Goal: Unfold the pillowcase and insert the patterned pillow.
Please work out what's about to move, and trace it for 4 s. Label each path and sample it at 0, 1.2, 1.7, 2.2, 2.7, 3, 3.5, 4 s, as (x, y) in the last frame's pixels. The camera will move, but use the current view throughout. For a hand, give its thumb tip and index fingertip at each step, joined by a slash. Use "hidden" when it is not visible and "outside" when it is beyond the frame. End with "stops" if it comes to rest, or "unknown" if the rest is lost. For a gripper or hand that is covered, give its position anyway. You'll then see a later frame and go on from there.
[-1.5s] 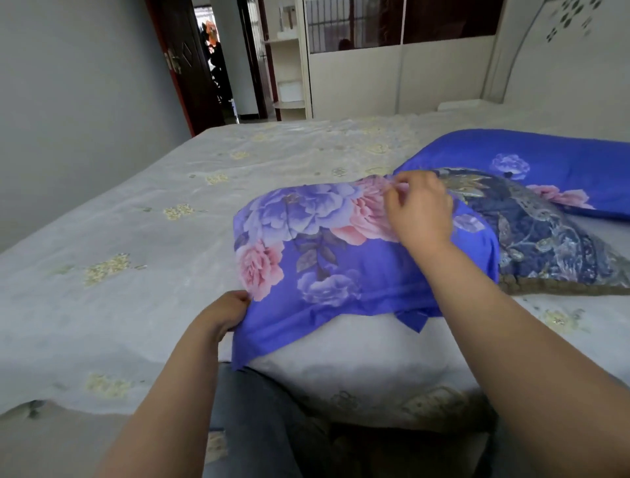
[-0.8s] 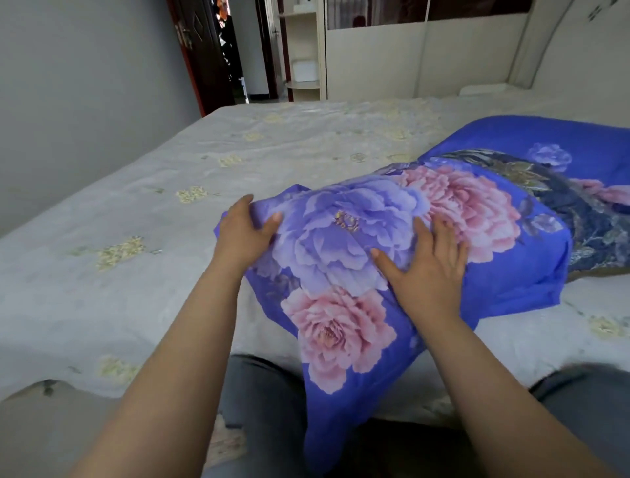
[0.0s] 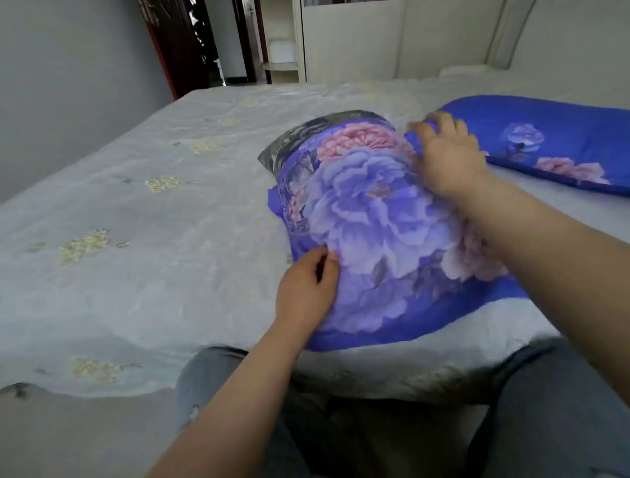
blue floral pillowcase: (379, 227) (401, 217) (396, 207) (401, 201) (426, 214) (428, 213) (431, 206) (425, 201)
dark paisley pillow with brown back: (300, 138) (307, 146) (303, 145) (302, 144) (298, 163) (291, 172) (293, 160) (240, 178)
left hand: (338, 254)/(339, 261) (372, 282)/(377, 289) (362, 251)/(365, 267) (354, 239)/(367, 244) (438, 268)/(438, 285) (468, 284)/(469, 300) (348, 172)/(318, 181) (324, 137)/(309, 153)
right hand: (409, 165)/(409, 137) (373, 254)/(388, 245) (374, 233)/(382, 233) (373, 236)/(386, 233) (462, 274)/(495, 307) (503, 271)/(502, 278) (544, 259)/(541, 280) (572, 231)/(559, 244)

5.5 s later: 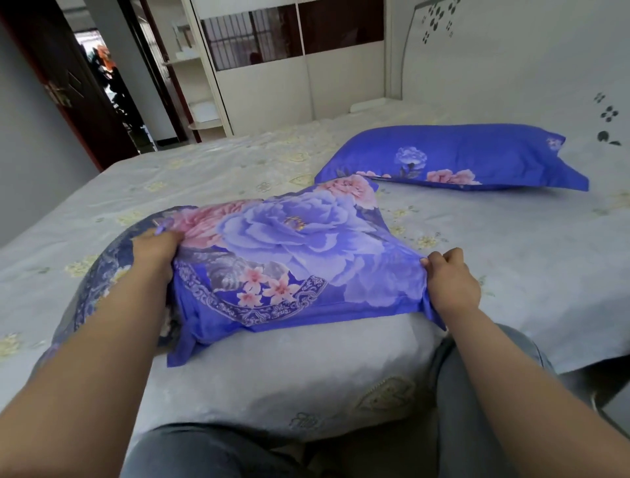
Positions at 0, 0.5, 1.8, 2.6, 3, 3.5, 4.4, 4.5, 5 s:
blue floral pillowcase: (295, 256) (292, 258) (304, 256) (352, 286) (335, 298) (341, 300) (321, 293) (310, 283) (310, 291)
dark paisley pillow with brown back: (108, 276) (92, 297) outside (76, 302) (81, 319) (102, 314) (94, 325) (91, 330) (94, 336)
left hand: (185, 229)/(182, 230) (170, 241)/(159, 258) (164, 127)/(141, 141) (218, 224)/(218, 233) (223, 276)/(190, 251) (227, 261)/(230, 265) (196, 261)/(195, 242) (177, 269)/(182, 250) (234, 259)/(160, 236)
right hand: (426, 258)/(432, 265) (425, 251)/(429, 258) (397, 66)/(420, 67) (249, 282)/(293, 254) (251, 249)/(263, 255) (250, 256)/(246, 260) (367, 232)/(401, 219) (374, 220)/(423, 216) (300, 246)/(326, 214)

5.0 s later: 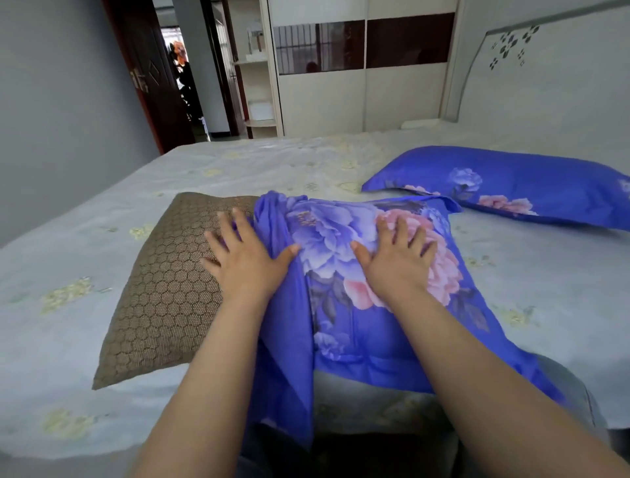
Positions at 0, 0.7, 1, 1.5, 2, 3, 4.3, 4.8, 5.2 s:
blue floral pillowcase: (359, 286) (342, 277) (324, 277) (331, 248) (328, 223) (315, 227) (304, 237) (306, 251) (310, 240)
dark paisley pillow with brown back: (172, 286) (139, 303) (131, 302) (176, 239) (265, 255) (269, 291) (269, 291) hidden hidden
left hand: (296, 242)/(235, 211) (194, 246)/(192, 238) (186, 259)/(184, 265) (152, 270)/(160, 279) (333, 276)/(343, 273) (242, 242)/(234, 247) (226, 316)/(227, 337) (202, 340)/(203, 363) (197, 336)/(200, 360)
right hand: (356, 242)/(383, 216) (314, 259)/(330, 228) (306, 278)/(321, 248) (322, 250)/(316, 247) (342, 228)/(354, 217) (318, 295)/(324, 255) (347, 286)/(340, 283) (365, 334)/(347, 323) (393, 313)/(382, 313)

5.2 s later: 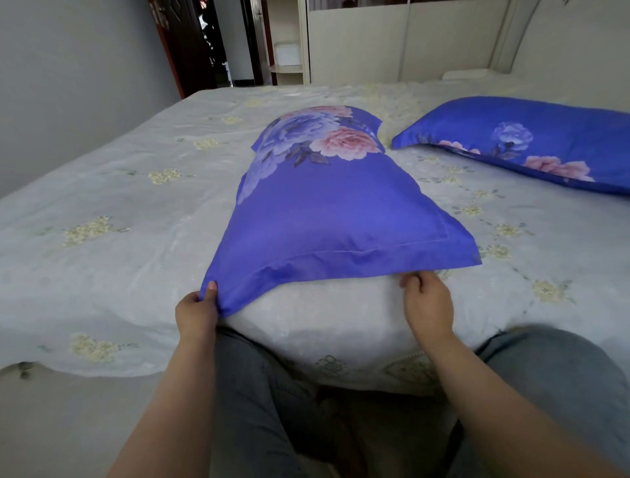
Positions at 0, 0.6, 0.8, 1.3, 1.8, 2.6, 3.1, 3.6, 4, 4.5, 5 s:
blue floral pillowcase: (330, 192) (332, 192) (328, 200) (335, 196) (327, 195) (316, 172) (352, 133) (344, 131) (340, 126) (347, 144) (337, 153)
dark paisley pillow with brown back: hidden hidden hidden hidden hidden (368, 183) (309, 192) (319, 200) (354, 201) (360, 235) (360, 235)
left hand: (210, 280)/(213, 303) (209, 271)/(217, 286) (210, 265)/(217, 279) (347, 214)/(324, 161) (314, 266)/(279, 214) (306, 248)/(308, 265) (251, 231)/(200, 197) (239, 246)/(241, 246) (314, 238)/(290, 251) (325, 166)/(322, 167) (342, 184)/(330, 193)
right hand: (412, 274)/(400, 274) (474, 219)/(465, 240) (463, 272)/(461, 287) (466, 291)/(458, 260) (389, 230)/(419, 238) (318, 188)/(322, 156) (361, 208)/(375, 187) (374, 219)/(374, 221) (450, 205)/(440, 177) (352, 168)/(371, 175) (406, 165)/(407, 159)

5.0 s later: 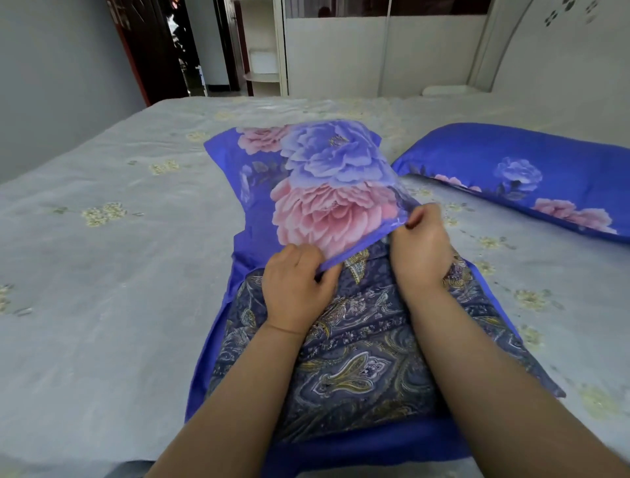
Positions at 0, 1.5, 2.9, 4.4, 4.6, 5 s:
blue floral pillowcase: (320, 212) (344, 226) (365, 340) (356, 324) (351, 315) (349, 331)
dark paisley pillow with brown back: (354, 345) (354, 345) (340, 237) (333, 226) (358, 246) (364, 254)
left hand: (328, 258)/(312, 272) (233, 292)/(241, 275) (299, 300)/(283, 263) (293, 234)/(289, 201) (309, 238)/(310, 181) (325, 270)/(306, 271)
right hand: (411, 227)/(413, 221) (469, 278)/(461, 247) (331, 203)/(346, 207) (318, 206)/(340, 201) (339, 224)/(354, 220) (349, 243)/(335, 227)

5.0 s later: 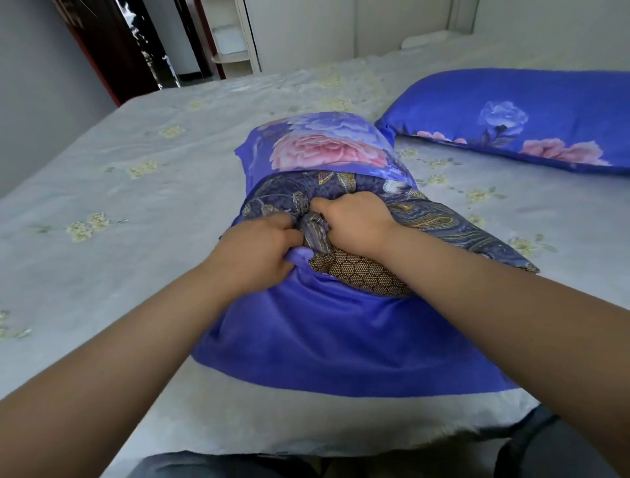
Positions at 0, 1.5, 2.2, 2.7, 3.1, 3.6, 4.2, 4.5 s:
blue floral pillowcase: (340, 306) (359, 334) (330, 311) (329, 271) (318, 286) (346, 261) (355, 263) (358, 267)
dark paisley pillow with brown back: (345, 227) (353, 232) (329, 214) (331, 200) (313, 219) (355, 185) (346, 189) (338, 200)
left hand: (305, 249)/(288, 253) (361, 261)/(353, 218) (310, 213)/(301, 198) (335, 235)/(321, 209) (313, 279)/(278, 285) (305, 219)/(290, 222) (293, 217)/(263, 226) (286, 230)/(263, 234)
right hand: (328, 218)/(312, 203) (456, 246)/(480, 230) (393, 266)/(391, 257) (390, 220)/(379, 173) (379, 267)/(383, 272) (394, 224)/(403, 207) (416, 227)/(453, 224) (424, 206)/(461, 209)

